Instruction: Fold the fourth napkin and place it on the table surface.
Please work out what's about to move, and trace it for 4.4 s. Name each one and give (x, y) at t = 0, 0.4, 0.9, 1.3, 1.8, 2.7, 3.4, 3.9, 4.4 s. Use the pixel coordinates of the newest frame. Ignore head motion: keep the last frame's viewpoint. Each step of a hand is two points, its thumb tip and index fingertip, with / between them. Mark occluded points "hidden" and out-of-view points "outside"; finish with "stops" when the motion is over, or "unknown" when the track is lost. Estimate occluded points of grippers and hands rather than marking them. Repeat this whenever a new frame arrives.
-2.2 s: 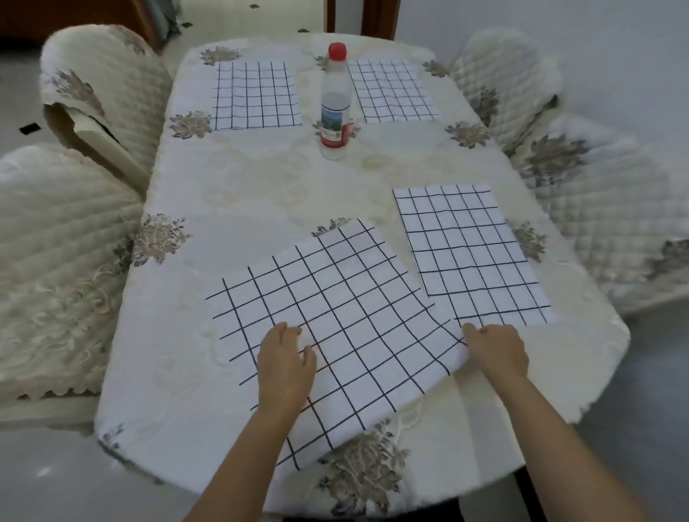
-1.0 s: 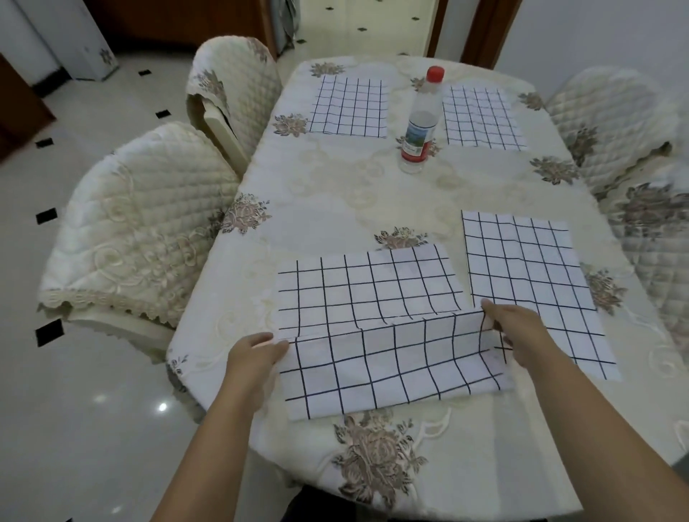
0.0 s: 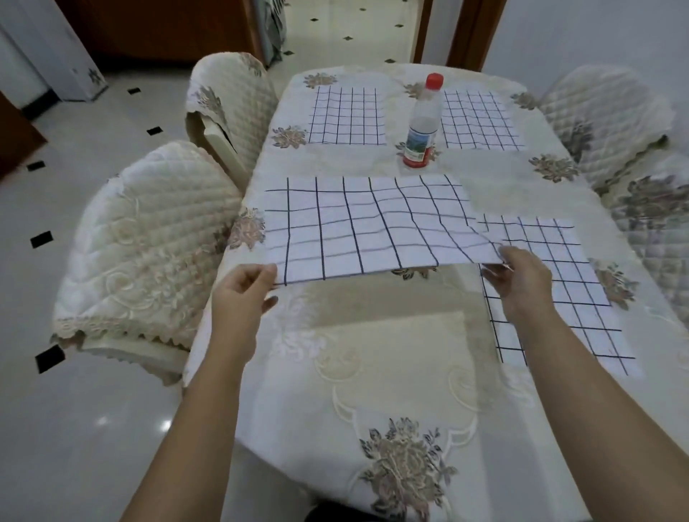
white napkin with black grid: (375, 226) (375, 312) (373, 313) (371, 316) (371, 315) (371, 315) (372, 321) (373, 319) (364, 321)
left hand: (271, 267)/(272, 273) (285, 363)/(284, 352) (279, 363)/(278, 351) (276, 369)/(275, 356) (357, 368)/(358, 350) (345, 344)/(340, 318) (342, 290)/(339, 276) (334, 280)/(332, 262) (281, 282)/(271, 265)
right hand: (496, 252)/(501, 254) (477, 328)/(477, 336) (473, 342)/(475, 335) (474, 343)/(476, 337) (357, 364)/(358, 340) (369, 336)/(370, 312) (372, 292)/(372, 274) (380, 273)/(381, 265) (424, 280)/(430, 269)

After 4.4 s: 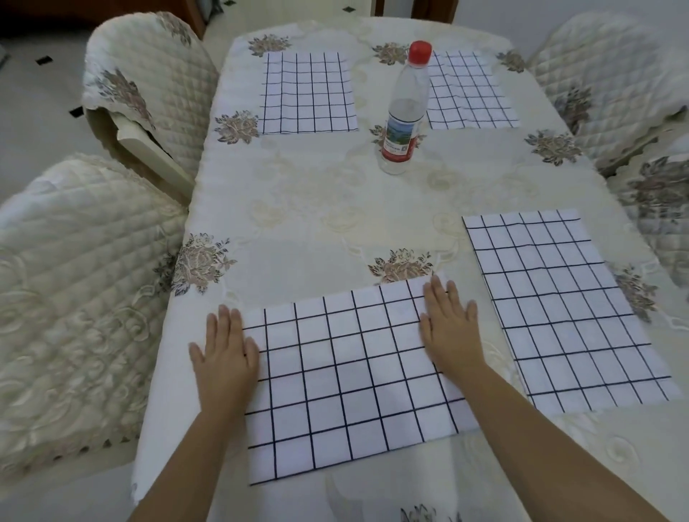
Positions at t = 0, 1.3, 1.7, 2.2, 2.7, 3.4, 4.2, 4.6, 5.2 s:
white napkin with black grid: (355, 372) (361, 371) (363, 372) (359, 366) (323, 293) (295, 343) (208, 284) (286, 344) (306, 343)
left hand: (246, 339)/(233, 311) (310, 436)/(302, 392) (369, 472)/(362, 430) (351, 421)/(357, 416) (273, 321)/(275, 310) (239, 361)/(249, 363) (315, 349)/(315, 305) (308, 387)/(308, 363) (303, 468)/(273, 426)
right hand: (423, 313)/(427, 293) (420, 419)/(418, 373) (393, 445)/(387, 416) (417, 413)/(397, 396) (390, 403)/(378, 348) (384, 369)/(396, 344) (284, 282)/(283, 304) (354, 336)/(345, 328) (376, 370)/(385, 377)

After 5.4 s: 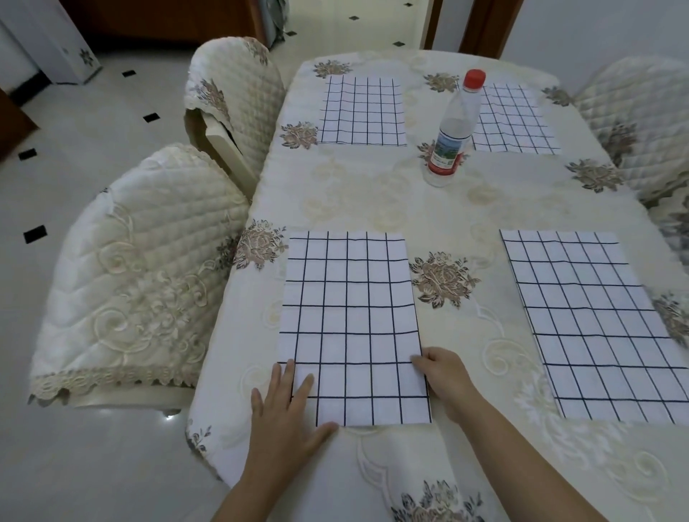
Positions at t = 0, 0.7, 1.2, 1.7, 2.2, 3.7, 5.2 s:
white napkin with black grid: (348, 320) (358, 302) stops
left hand: (334, 418)/(309, 384) (330, 359)/(321, 346) (318, 369)/(308, 341) (312, 371)/(288, 344) (323, 371)/(325, 350) (322, 261)/(311, 249) (341, 357)/(340, 328)
right hand: (413, 359)/(417, 367) (419, 339)/(422, 356) (420, 343)/(430, 356) (421, 373)/(430, 388) (425, 367)/(423, 363) (402, 262)/(409, 245) (454, 372)/(454, 340)

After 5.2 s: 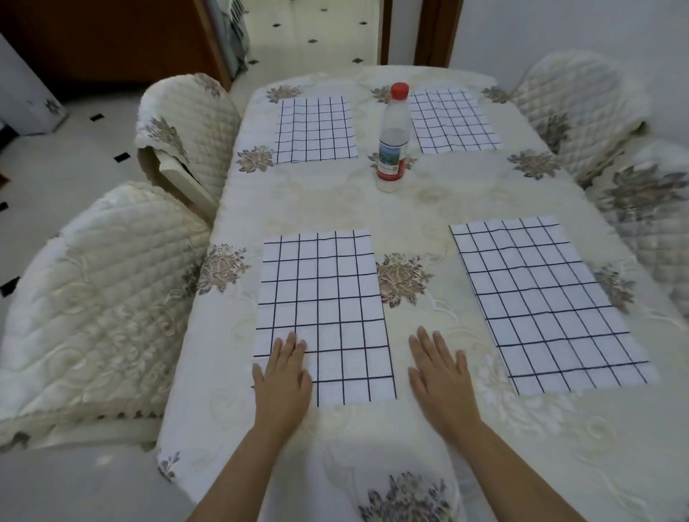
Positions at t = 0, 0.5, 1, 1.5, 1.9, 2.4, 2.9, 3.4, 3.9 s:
white napkin with black grid: (544, 298) (540, 300) (530, 297) (535, 297) (531, 298) (523, 298) (519, 298) (521, 296) (525, 295)
left hand: (303, 366)/(302, 339) (495, 362)/(483, 352) (508, 352)/(481, 355) (502, 350)/(494, 354) (495, 346)/(471, 344) (476, 348)/(481, 342) (472, 347)/(465, 336) (470, 344)/(467, 335) (473, 343)/(471, 335)
right hand: (410, 366)/(411, 335) (610, 349)/(600, 339) (620, 343)/(644, 341) (620, 345)/(652, 357) (618, 341)/(641, 350) (615, 340)/(620, 335) (612, 335)/(615, 332) (612, 336)/(613, 332) (617, 337)/(619, 333)

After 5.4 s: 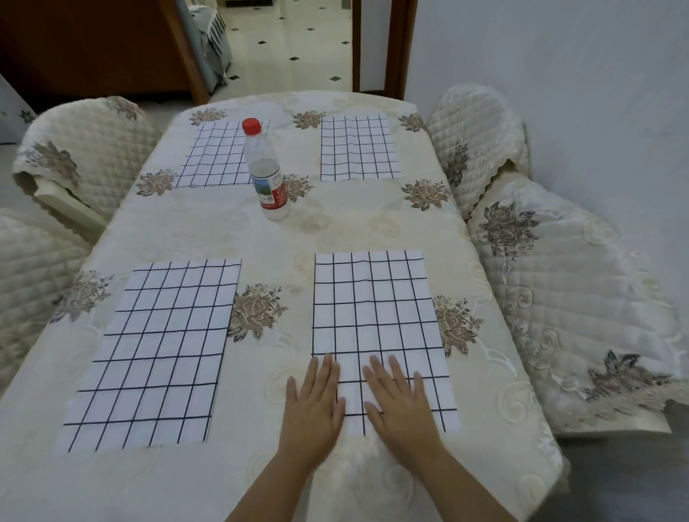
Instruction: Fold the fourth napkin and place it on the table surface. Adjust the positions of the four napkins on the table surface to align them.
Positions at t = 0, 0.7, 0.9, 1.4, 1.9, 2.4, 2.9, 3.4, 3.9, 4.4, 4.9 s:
left hand: (338, 391)/(333, 360) (341, 323)/(330, 299) (319, 301)/(311, 281) (350, 277)/(346, 257) (322, 293)/(303, 280) (297, 352)/(287, 328) (348, 402)/(341, 369) (245, 452)/(259, 428) outside outside outside
right hand: (367, 391)/(365, 361) (389, 325)/(394, 306) (428, 299)/(434, 283) (380, 279)/(383, 263) (433, 275)/(450, 268) (446, 332)/(451, 317) (387, 394)/(389, 369) (396, 381)/(385, 374) (142, 502)/(122, 504) outside outside

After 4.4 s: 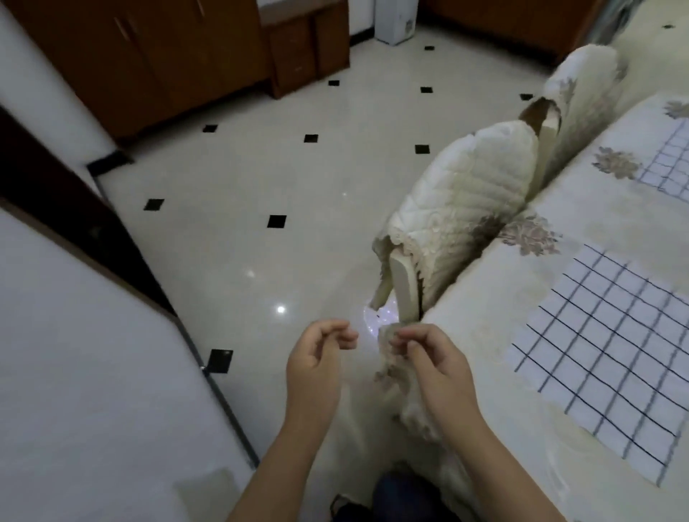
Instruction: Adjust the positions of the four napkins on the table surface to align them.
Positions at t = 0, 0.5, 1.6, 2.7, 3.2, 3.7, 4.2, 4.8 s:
left hand: (331, 332)/(350, 326) (238, 161)/(251, 149) (326, 11)/(333, 4) outside outside outside outside outside
right hand: (404, 339)/(390, 335) (282, 153)/(266, 143) (363, 19)/(356, 8) outside outside outside outside outside

